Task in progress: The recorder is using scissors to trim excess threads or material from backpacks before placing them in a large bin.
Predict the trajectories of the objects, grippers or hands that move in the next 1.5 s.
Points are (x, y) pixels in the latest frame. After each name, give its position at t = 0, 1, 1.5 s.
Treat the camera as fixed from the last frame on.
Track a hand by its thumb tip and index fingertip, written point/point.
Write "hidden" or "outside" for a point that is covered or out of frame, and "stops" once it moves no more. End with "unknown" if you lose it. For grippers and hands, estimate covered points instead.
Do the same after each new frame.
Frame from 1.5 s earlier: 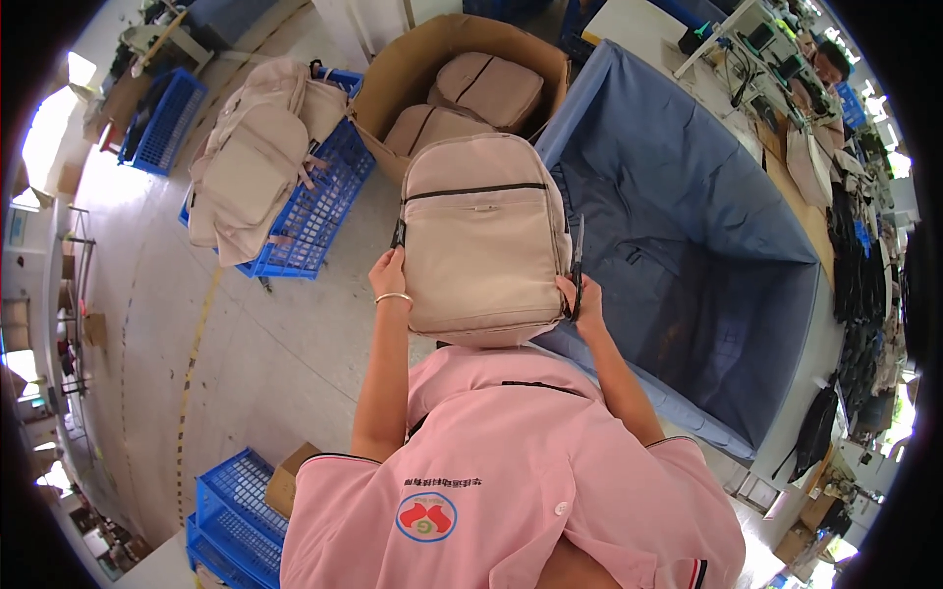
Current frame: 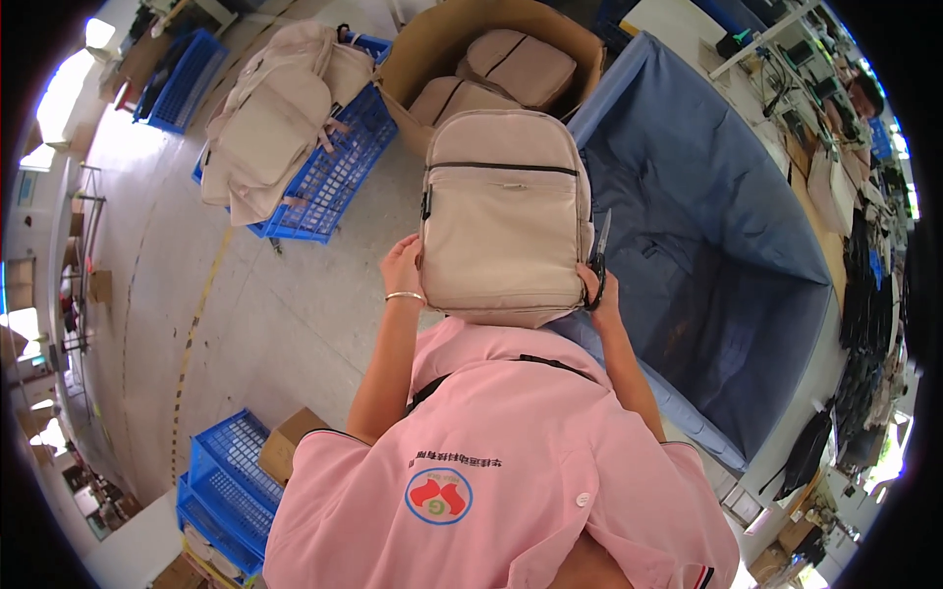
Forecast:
beige backpack: (504, 221) (491, 206) (446, 237)
black-handled scissors: (600, 261) (630, 270) (611, 257)
left hand: (418, 241)/(420, 235) (419, 223)/(421, 214) (342, 175)/(347, 169)
right hand: (580, 265)/(579, 272) (611, 272)/(609, 280) (589, 262)/(607, 262)

